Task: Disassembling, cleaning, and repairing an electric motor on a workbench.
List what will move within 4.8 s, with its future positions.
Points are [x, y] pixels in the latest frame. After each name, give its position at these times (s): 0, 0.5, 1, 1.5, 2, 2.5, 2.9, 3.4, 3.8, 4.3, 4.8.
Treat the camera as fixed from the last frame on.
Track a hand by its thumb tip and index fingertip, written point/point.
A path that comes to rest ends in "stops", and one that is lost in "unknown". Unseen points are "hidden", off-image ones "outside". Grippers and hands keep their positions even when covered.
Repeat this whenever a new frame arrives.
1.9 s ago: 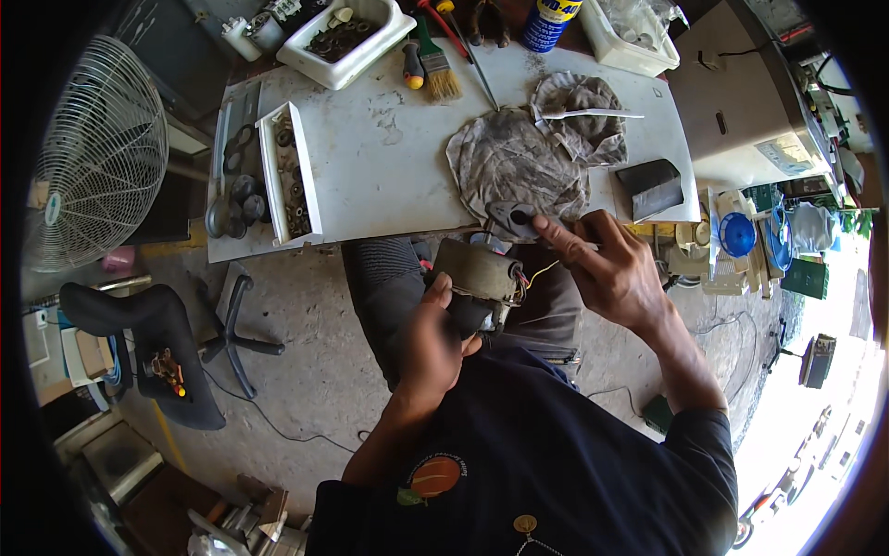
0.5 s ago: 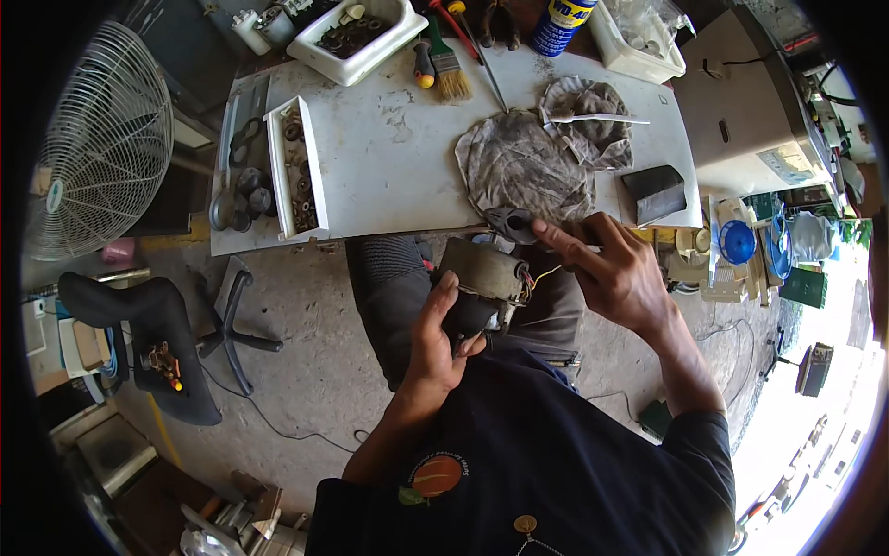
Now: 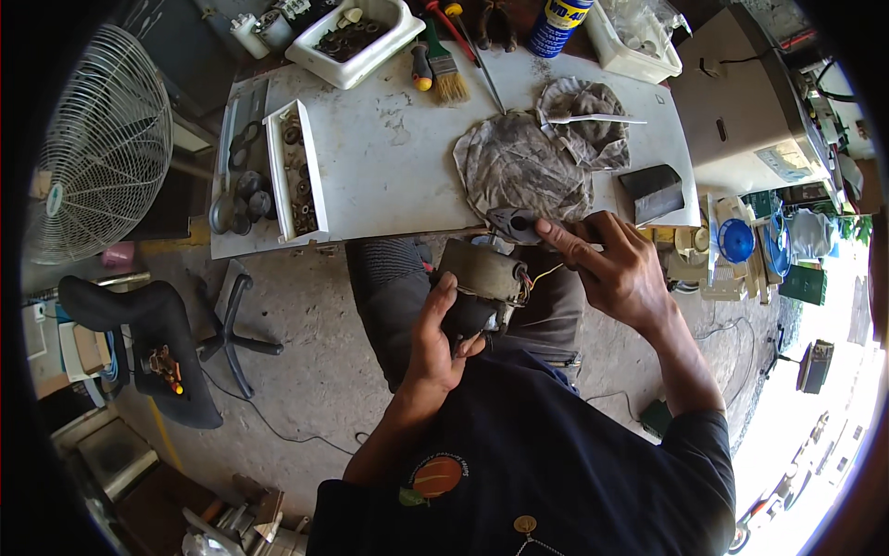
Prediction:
electric motor: [481, 286] [478, 286] [449, 316] [483, 359] [508, 385] [483, 368] [494, 364] [495, 360] stops
orange and black pliers: [536, 228] [541, 214] [487, 145] [535, 170] stops
left hand: [445, 286]/[449, 278] [443, 284]/[452, 277] [411, 330]/[427, 300] [491, 411]/[438, 314] [511, 419]/[484, 392] [487, 376]/[474, 366] [510, 396]/[462, 341] [514, 397]/[468, 330] [516, 389]/[468, 321] [520, 381]/[466, 317] [518, 385]/[460, 322]
right hand: [570, 250]/[533, 222] [569, 243]/[533, 208] [511, 180]/[492, 134] [518, 348]/[515, 326] [553, 389]/[554, 372] [541, 382]/[546, 365] [551, 358]/[549, 349] [542, 331]/[532, 327] [540, 312]/[527, 308] [535, 299]/[523, 294] [530, 312]/[527, 300]

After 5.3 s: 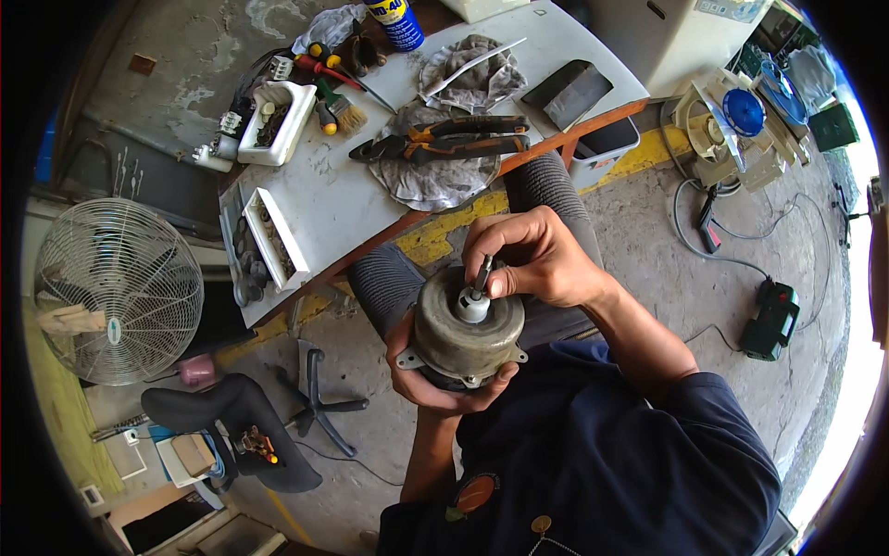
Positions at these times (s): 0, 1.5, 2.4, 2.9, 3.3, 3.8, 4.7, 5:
left hand: [512, 366]/[415, 314] [452, 388]/[408, 323] [431, 363]/[418, 316] [410, 358]/[414, 315] [441, 358]/[435, 311] [462, 366]/[441, 323] [427, 352]/[463, 306] [417, 338]/[452, 293]
right hand: [481, 293]/[476, 281] [471, 287]/[471, 289] [514, 245]/[518, 247] [549, 235]/[557, 234] [479, 285]/[488, 278] [628, 208]/[629, 204] [484, 288]/[483, 261] [470, 280]/[452, 251]

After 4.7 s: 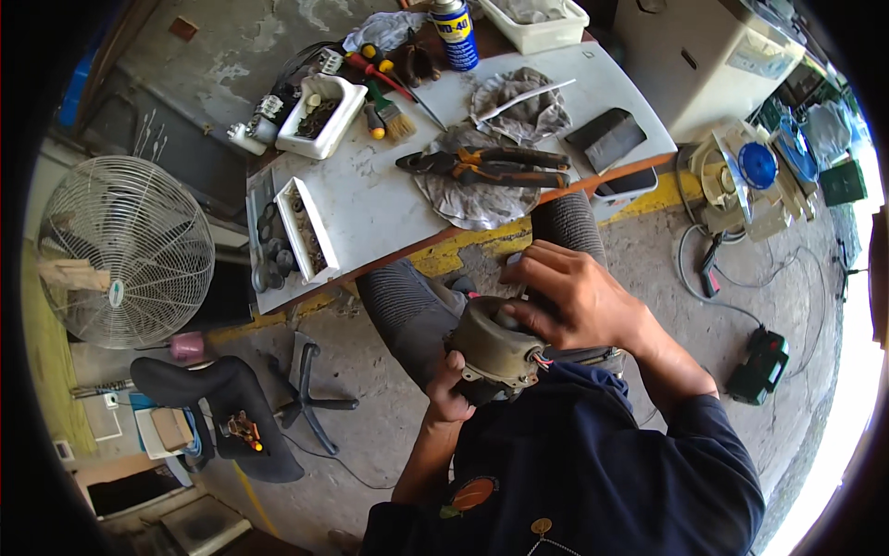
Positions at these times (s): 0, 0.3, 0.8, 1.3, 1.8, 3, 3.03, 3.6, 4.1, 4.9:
electric motor: [495, 347] [486, 335] [505, 347] [499, 268] [464, 263] [461, 322] [462, 325] [485, 306] [494, 288] [489, 285]
left hand: [445, 361]/[483, 322] [437, 347]/[474, 309] [485, 336]/[503, 314] [403, 275]/[445, 264] [464, 359]/[429, 324] [409, 337]/[441, 273] [413, 339]/[446, 275] [451, 310]/[475, 269] [469, 275]/[491, 261] [428, 290]/[439, 266]
right hand: [511, 308]/[513, 283] [497, 298]/[485, 270] [539, 383]/[471, 307] [525, 320]/[499, 216] [460, 316]/[496, 206] [518, 354]/[515, 313] [516, 359]/[512, 330] [507, 346]/[503, 351] [514, 325]/[511, 341] [508, 327]/[504, 342]

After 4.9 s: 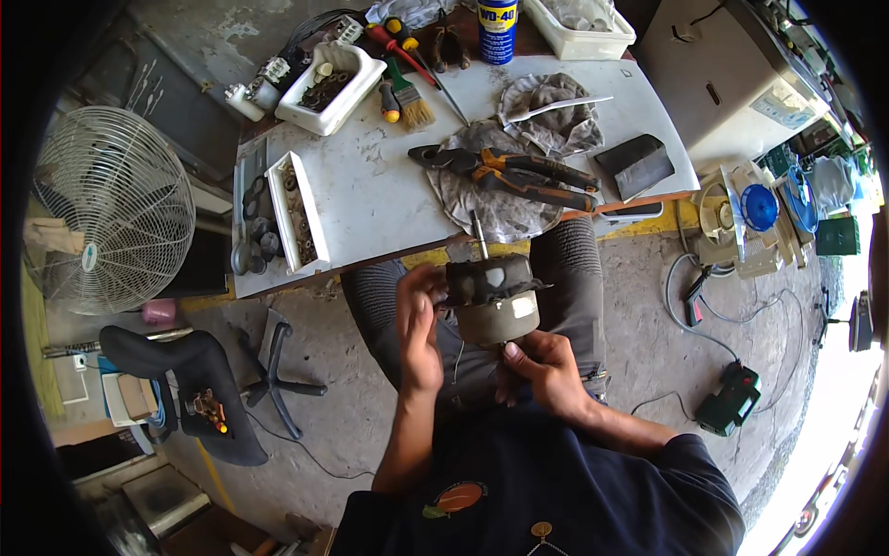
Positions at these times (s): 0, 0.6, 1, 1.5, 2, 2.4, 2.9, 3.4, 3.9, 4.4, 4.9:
electric motor: [492, 299] [487, 299] [484, 295] [503, 287] [520, 280] [533, 284] [505, 300] [484, 292] [442, 305] [453, 306] [474, 315]
left hand: [427, 296]/[440, 270] [494, 350]/[509, 356] [499, 342]/[515, 352] [514, 342]/[531, 352] [524, 335]/[539, 342] [531, 339]/[546, 350] [512, 348]/[528, 364] [488, 343]/[509, 360] [442, 339]/[460, 352] [462, 349]/[474, 359] [479, 356]/[494, 366]
right hand: [507, 346]/[500, 360] [501, 353]/[491, 360] [504, 351]/[503, 334] [559, 356]/[551, 343] [487, 211]/[479, 206] [309, 171]/[315, 167] [306, 185]/[309, 185] [377, 162]/[361, 149] [657, 210]/[671, 196] [517, 297]/[513, 302] [535, 303]/[530, 308]

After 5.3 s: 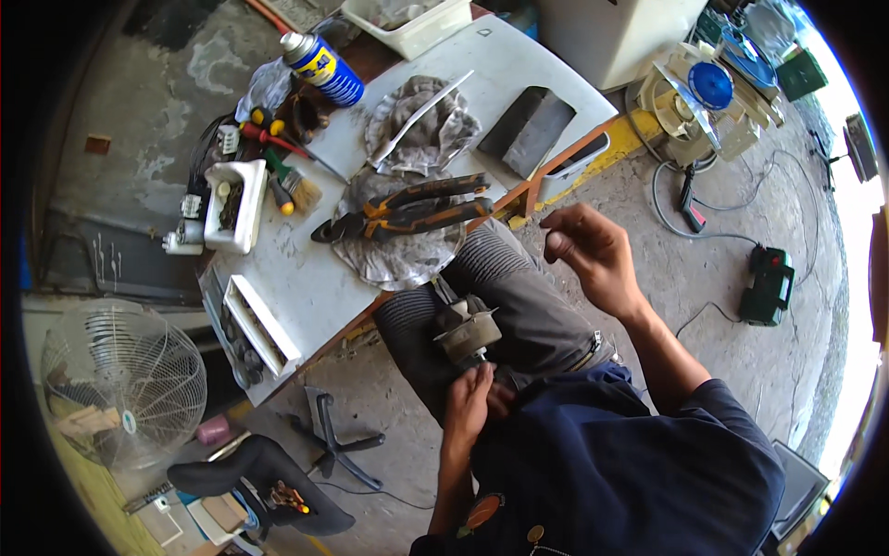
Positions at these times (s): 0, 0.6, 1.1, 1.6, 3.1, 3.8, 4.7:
electric motor: [465, 331] [484, 327] stops
WD-40 spray can: [324, 69] [324, 69] [324, 69] [324, 69] [324, 69] [324, 69] [649, 172]
small metal washer: hidden hidden [580, 165] [603, 179] [551, 105] hidden hidden
left hand: [480, 363]/[496, 369] [536, 195]/[528, 153] [537, 186]/[529, 145] [552, 187]/[533, 144] [533, 164]/[521, 152] [545, 180]/[526, 133] [533, 174]/[521, 135]
right hand: [550, 240]/[544, 233] [600, 188]/[591, 174] [586, 168]/[581, 154] [603, 187]/[601, 173] [564, 120]/[554, 107] [393, 84]/[368, 63] [607, 181]/[642, 104]

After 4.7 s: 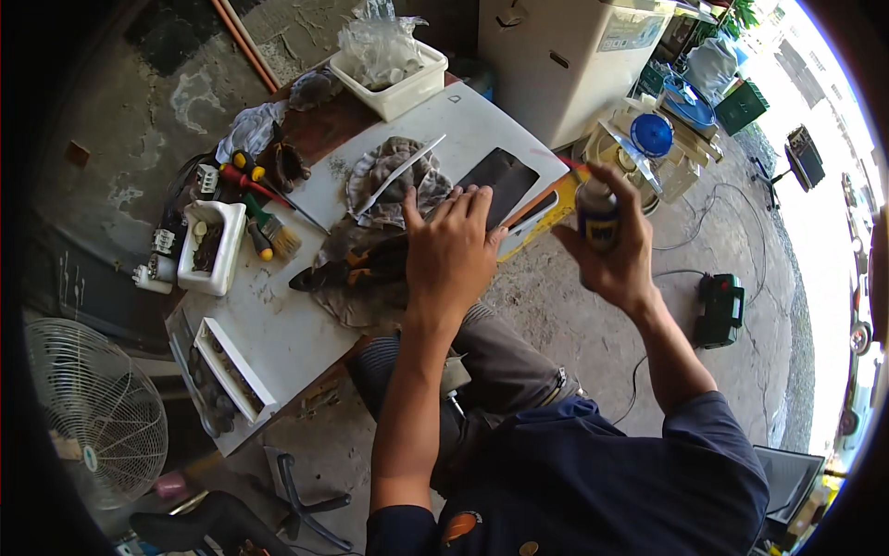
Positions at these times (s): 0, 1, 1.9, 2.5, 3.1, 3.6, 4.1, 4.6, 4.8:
WD-40 spray can: [599, 215] [569, 234] [359, 65] [312, 99] stops
small metal washer: hidden hidden hidden hidden hidden hidden [544, 189] [599, 212] [573, 205]
right hand: [562, 228]/[591, 159] [550, 254]/[557, 193] [345, 83]/outside [306, 111]/[328, 64] [378, 154]/[376, 155] [423, 136]/[421, 134] [552, 188]/[540, 192] [588, 211]/[586, 210] [539, 212]/[543, 209]

